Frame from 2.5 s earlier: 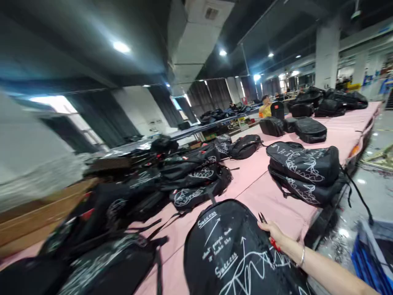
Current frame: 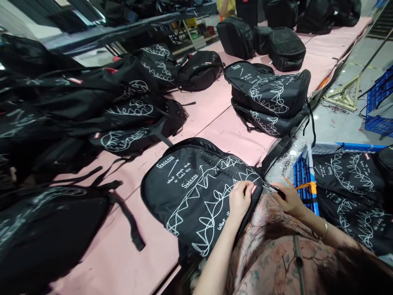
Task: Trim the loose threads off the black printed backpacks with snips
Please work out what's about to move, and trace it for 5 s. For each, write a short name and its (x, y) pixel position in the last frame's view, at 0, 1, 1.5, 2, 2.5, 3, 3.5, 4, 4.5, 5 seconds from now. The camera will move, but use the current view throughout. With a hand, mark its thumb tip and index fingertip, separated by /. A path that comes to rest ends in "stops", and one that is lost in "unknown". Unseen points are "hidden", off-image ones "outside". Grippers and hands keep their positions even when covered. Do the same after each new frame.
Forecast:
black backpack with white print: (200, 195) (197, 196) (196, 197) (195, 198) (194, 200) (194, 202) (198, 199) (199, 197) (198, 199) (194, 202)
thread snips with red ribbon: (274, 190) (273, 191) (265, 189) (272, 192) (263, 203) (259, 200) (264, 178) (259, 179) (253, 187) (253, 183)
left hand: (251, 185)/(254, 187) (255, 180)/(257, 181) (254, 182)/(254, 185) (239, 189)/(241, 179) (244, 204)/(246, 202) (242, 207)/(244, 207) (245, 223)/(240, 210) (243, 223)/(239, 211) (241, 224)/(239, 212) (236, 228)/(238, 218)
right hand: (272, 193)/(270, 186) (271, 193)/(273, 195) (264, 191)/(266, 190) (268, 195)/(268, 192) (262, 207)/(262, 203) (258, 203)/(260, 200) (265, 181)/(263, 179) (261, 182)/(259, 181) (254, 190)/(252, 188) (254, 186)/(253, 185)

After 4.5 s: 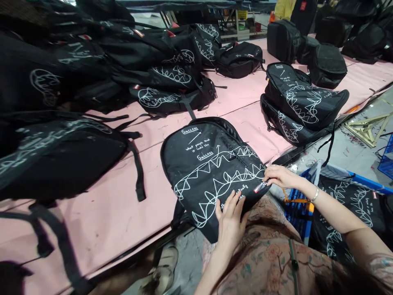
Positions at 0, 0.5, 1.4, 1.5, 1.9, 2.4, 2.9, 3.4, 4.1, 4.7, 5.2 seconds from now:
black backpack with white print: (212, 174) (209, 175) (206, 175) stops
thread snips with red ribbon: (265, 181) (266, 177) (269, 178) (269, 178) (268, 178) (268, 180) (269, 179) (268, 179) (266, 180) (258, 185) (265, 181)
left hand: (244, 211)/(246, 199) (239, 212)/(244, 204) (238, 214)/(242, 206) stops
right hand: (266, 184)/(264, 183) (266, 181)/(265, 179) (271, 180)/(271, 179) (271, 181)/(270, 180) (269, 180)/(270, 179) (269, 182)/(269, 181) (271, 180)/(271, 179) (270, 180)/(270, 179) (265, 184)/(265, 183) (257, 188)/(258, 187) (265, 184)/(266, 183)

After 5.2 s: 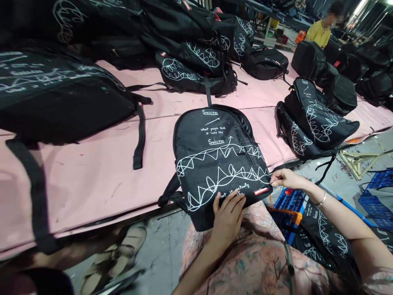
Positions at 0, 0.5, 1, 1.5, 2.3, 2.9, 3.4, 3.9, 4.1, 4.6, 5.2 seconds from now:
black backpack with white print: (219, 163) (220, 163) (220, 163) (220, 163) (218, 165) (233, 154) (242, 155) (243, 158) (241, 162) (245, 161) (245, 160)
thread snips with red ribbon: (272, 183) (269, 184) (268, 183) (269, 184) (266, 185) (301, 174) (271, 175) (246, 189) (234, 190) (233, 188) (230, 190)
right hand: (272, 186)/(272, 185) (270, 186)/(269, 185) (267, 188)/(267, 187) (267, 188)/(267, 187) (264, 188)/(265, 186) (302, 174)/(299, 171) (270, 177)/(269, 171) (245, 193)/(244, 187) (241, 193)/(238, 190) (239, 189)/(236, 185) (239, 189)/(236, 186)

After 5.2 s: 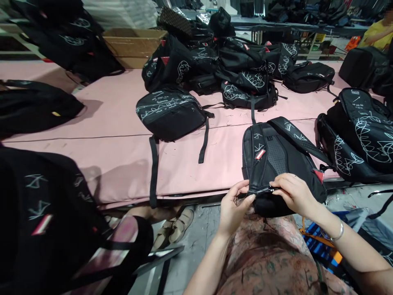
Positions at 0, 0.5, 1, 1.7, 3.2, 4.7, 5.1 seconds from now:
thread snips with red ribbon: (266, 189) (268, 188) (268, 189) (263, 185) (253, 168) (254, 183) (254, 184)
left hand: (254, 196)/(249, 183) (257, 196)/(251, 184) (257, 195)/(251, 182) (255, 196)/(250, 183) (239, 191)/(243, 187) (246, 194)/(248, 188) (246, 194)/(247, 190)
right hand: (274, 190)/(271, 187) (275, 188)/(272, 186) (276, 189)/(273, 189) (270, 186)/(267, 184) (258, 172)/(256, 169) (261, 186)/(258, 184) (261, 186)/(259, 186)

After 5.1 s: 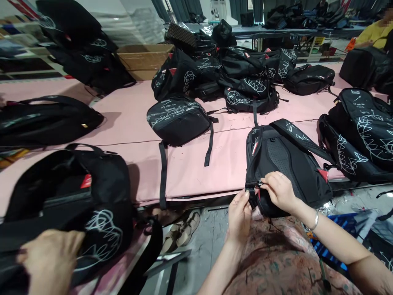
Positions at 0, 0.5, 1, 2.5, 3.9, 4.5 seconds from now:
thread snips with red ribbon: (257, 183) (263, 182) (268, 185) (268, 196) (261, 203) (263, 203)
left hand: (250, 192)/(251, 188) (243, 231)/(238, 208) unknown
right hand: (265, 184)/(262, 184) (259, 183)/(263, 184) (264, 188)/(266, 184) (270, 198)/(266, 194) (270, 202)/(265, 200) (271, 201)/(267, 200)

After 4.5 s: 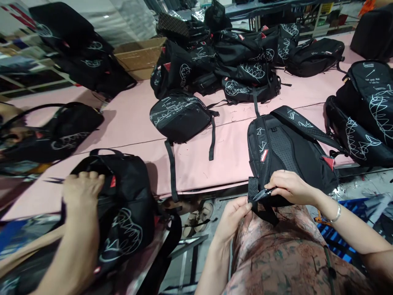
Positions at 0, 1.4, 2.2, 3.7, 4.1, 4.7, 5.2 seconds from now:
black backpack with white print: (289, 156) (284, 164) (277, 163) hidden (269, 171) (265, 169) (268, 165)
thread snips with red ribbon: (263, 194) (278, 156) (270, 155) hidden (247, 147) (245, 154) (237, 151)
left hand: (254, 203)/(252, 215) (265, 159)/(264, 157) (260, 165)/(258, 158) unknown
right hand: (271, 192)/(267, 191) (280, 157)/(281, 160) (271, 156)/(271, 158) unknown

